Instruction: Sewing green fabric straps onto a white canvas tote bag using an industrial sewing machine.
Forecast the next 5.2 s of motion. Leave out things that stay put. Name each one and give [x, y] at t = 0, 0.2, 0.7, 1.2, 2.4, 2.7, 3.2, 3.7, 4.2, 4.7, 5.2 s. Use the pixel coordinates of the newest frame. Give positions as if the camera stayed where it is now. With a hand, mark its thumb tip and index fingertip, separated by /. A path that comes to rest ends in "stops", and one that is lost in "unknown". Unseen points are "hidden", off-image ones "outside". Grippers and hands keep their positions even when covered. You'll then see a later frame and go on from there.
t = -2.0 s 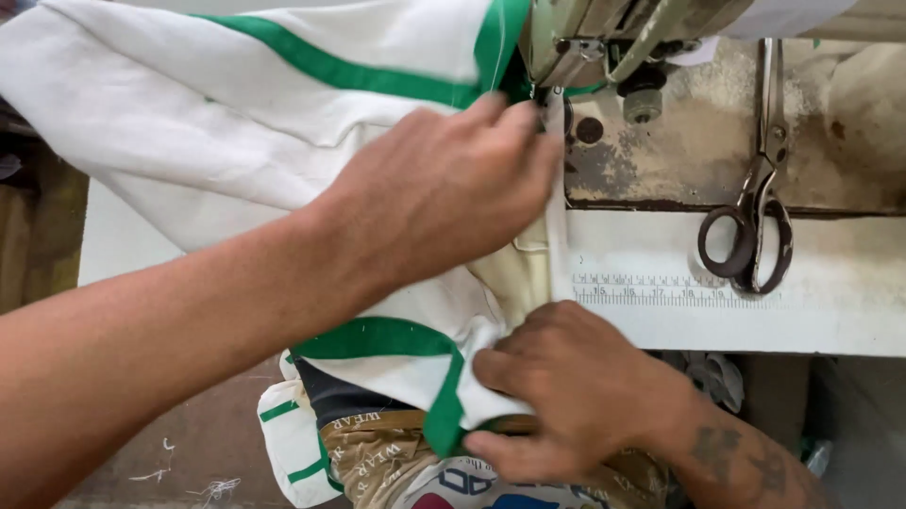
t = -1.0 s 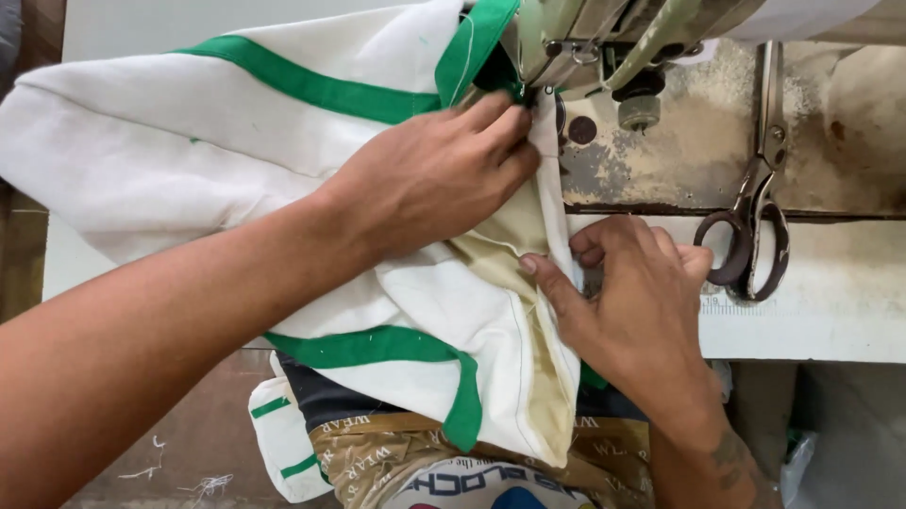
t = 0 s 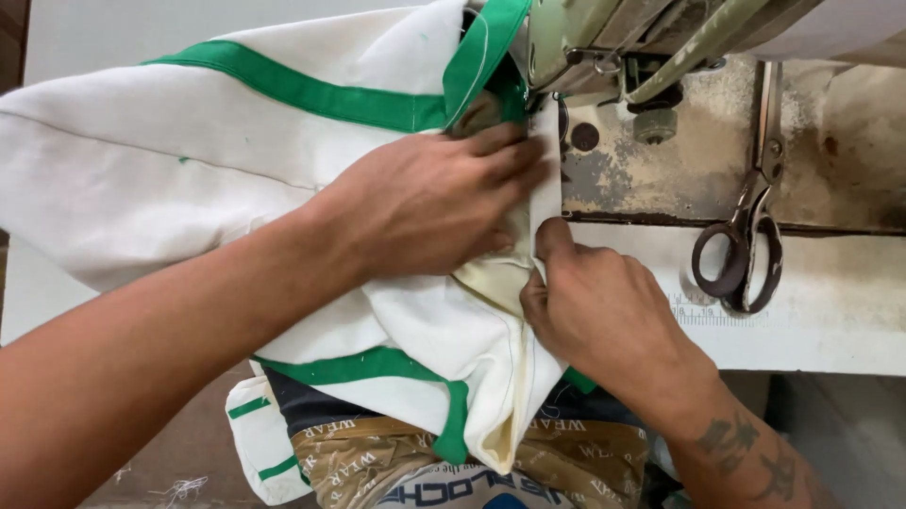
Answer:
white canvas tote bag with green straps: [304, 205] [298, 213] [296, 219] [305, 219] [311, 243] [326, 320] [321, 279] [316, 284] [314, 276] [332, 277] [336, 279]
left hand: [511, 240]/[551, 174] [511, 254]/[539, 169] [503, 266]/[523, 171] [504, 268]/[527, 174] [436, 467]/[424, 475] [499, 485]/[507, 492] [483, 304]/[462, 240] [550, 170]/[546, 161] [507, 229]/[512, 232] [552, 285]/[527, 255] [523, 309]/[567, 252]
right hand: [536, 283]/[553, 256] [508, 302]/[539, 290] [536, 244]/[543, 165] [540, 247]/[537, 173] [561, 385]/[580, 350] [819, 216]/[853, 147] [563, 294]/[589, 296] [550, 314]/[566, 308] [545, 311]/[562, 308] [539, 319]/[532, 305] [555, 283]/[573, 211]

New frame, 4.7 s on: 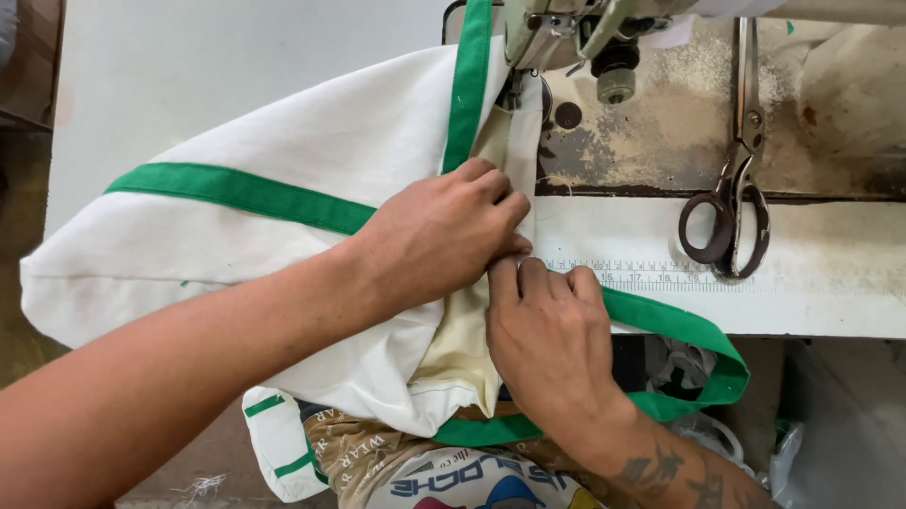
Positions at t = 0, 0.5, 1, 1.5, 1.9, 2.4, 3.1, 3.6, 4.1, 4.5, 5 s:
white canvas tote bag with green straps: [326, 240] [330, 243] [333, 244] [331, 232] [326, 201] [310, 193] [382, 288] [396, 284] [386, 271] stops
left hand: [530, 245]/[507, 219] [505, 270]/[546, 214] [499, 254]/[527, 228] [495, 244]/[521, 200] [493, 202]/[512, 167] [398, 473]/[455, 338] [566, 454]/[561, 426] [499, 227]/[512, 188] [507, 277]/[520, 201] [491, 197]/[492, 166] [466, 221]/[518, 186]
right hand: [518, 276]/[512, 264] [534, 243]/[543, 169] [521, 256]/[526, 186] [516, 244]/[514, 185] [519, 209]/[517, 152] [602, 225]/[625, 190] [541, 298]/[587, 299] [551, 315]/[561, 306] [551, 304]/[553, 290] [555, 265]/[591, 267] [566, 260]/[591, 255]

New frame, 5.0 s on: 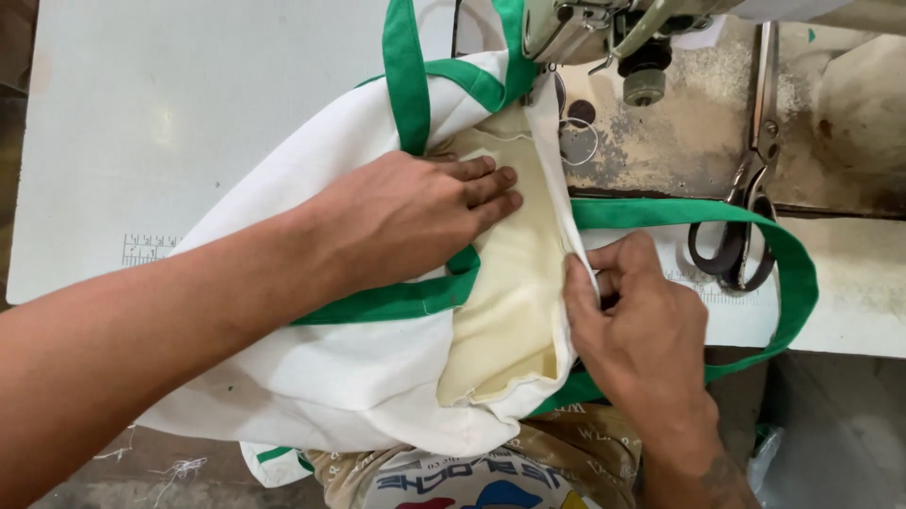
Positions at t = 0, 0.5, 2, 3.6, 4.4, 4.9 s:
white canvas tote bag with green straps: [389, 276] [369, 278] [374, 247] [341, 211] [369, 252] [386, 271]
left hand: [471, 223]/[526, 189] [498, 249]/[519, 219] [484, 191]/[523, 140] outside [398, 55]/[409, 49] [361, 144]/[441, 129]
right hand: [572, 269]/[598, 264] [532, 298]/[551, 296] [507, 224]/[526, 136] [539, 190]/[550, 148] [490, 205]/[528, 125] [515, 210]/[537, 178]

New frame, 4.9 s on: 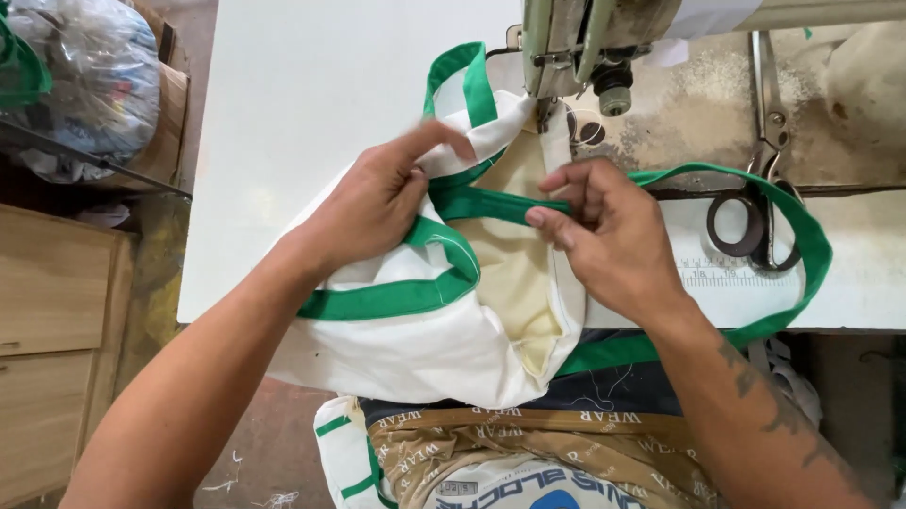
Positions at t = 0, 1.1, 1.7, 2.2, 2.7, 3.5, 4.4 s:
white canvas tote bag with green straps: [432, 269] [412, 262] [408, 263] [404, 264] [404, 256] [412, 252] [413, 257]
left hand: [407, 176]/[462, 157] [540, 230]/[524, 220] [469, 219]/[492, 203] [508, 232]/[516, 228] [515, 236]/[535, 204] [503, 227]/[523, 194] [525, 245]/[537, 186]
right hand: [531, 213]/[546, 186] [569, 226]/[586, 200] [604, 199]/[599, 191] [550, 173]/[560, 180] [546, 172]/[557, 188] [536, 160]/[541, 174] [543, 255]/[588, 244]

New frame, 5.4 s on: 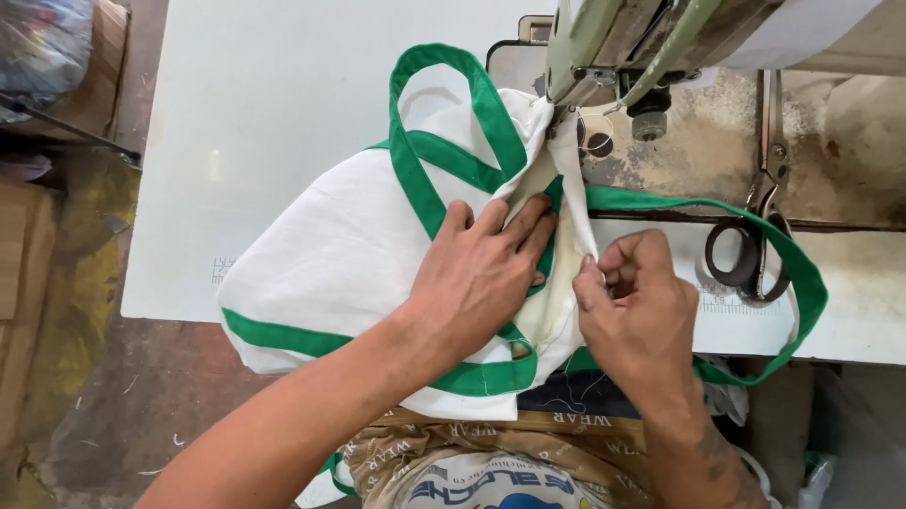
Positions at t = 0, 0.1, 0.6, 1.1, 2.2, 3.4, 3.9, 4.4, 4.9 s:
left hand: [531, 272]/[549, 213] [531, 273]/[550, 213] [536, 266]/[550, 204] [532, 250]/[548, 205] [553, 259]/[551, 185] [534, 246]/[541, 206] [471, 169]/[491, 134] [534, 223]/[552, 201] [541, 249]/[550, 210]
right hand: [589, 259]/[605, 269] [587, 255]/[600, 268] [557, 279]/[567, 281] [557, 313]/[568, 284] [558, 252]/[558, 197] [555, 261]/[557, 204] [554, 260]/[555, 205] [553, 262]/[558, 204] [557, 271]/[555, 222]

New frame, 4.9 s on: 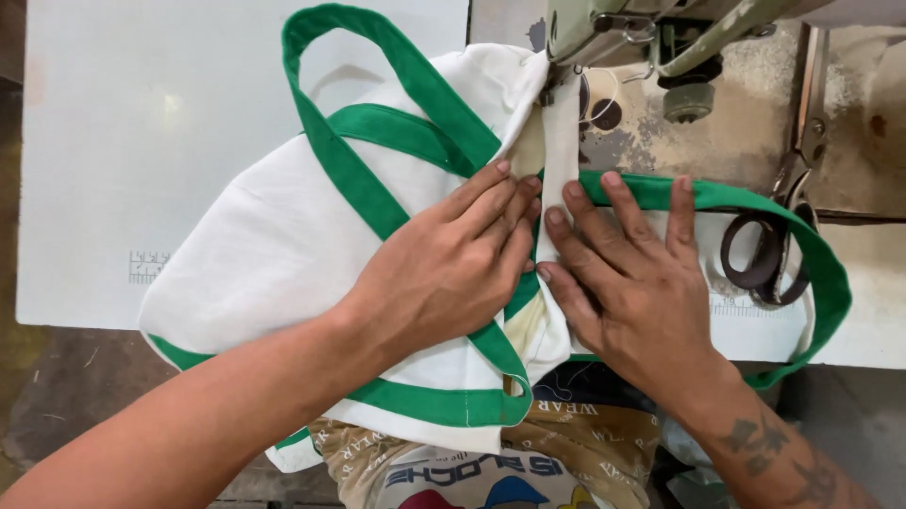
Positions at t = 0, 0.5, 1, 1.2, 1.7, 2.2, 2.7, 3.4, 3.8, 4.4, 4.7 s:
white canvas tote bag with green straps: [368, 262] [363, 263] [354, 255] [351, 252] [351, 244] [342, 252] [341, 238] [352, 227] stops
left hand: [526, 245]/[539, 196] [518, 250]/[520, 228] [525, 257]/[530, 206] [526, 258]/[518, 191] [530, 257]/[530, 185] [526, 256]/[512, 197] [524, 240]/[513, 170] [543, 113]/[538, 35] [548, 130]/[549, 17] [543, 137]/[548, 18] [542, 130]/[550, 12]
right hand: [543, 267]/[544, 209] [538, 280]/[545, 224] [533, 274]/[540, 192] [532, 271]/[536, 190] [530, 272]/[542, 185] [530, 273]/[536, 193] [536, 251]/[535, 170] [530, 225]/[533, 138] [531, 230]/[533, 139] [529, 231]/[529, 139] [531, 222]/[529, 129]

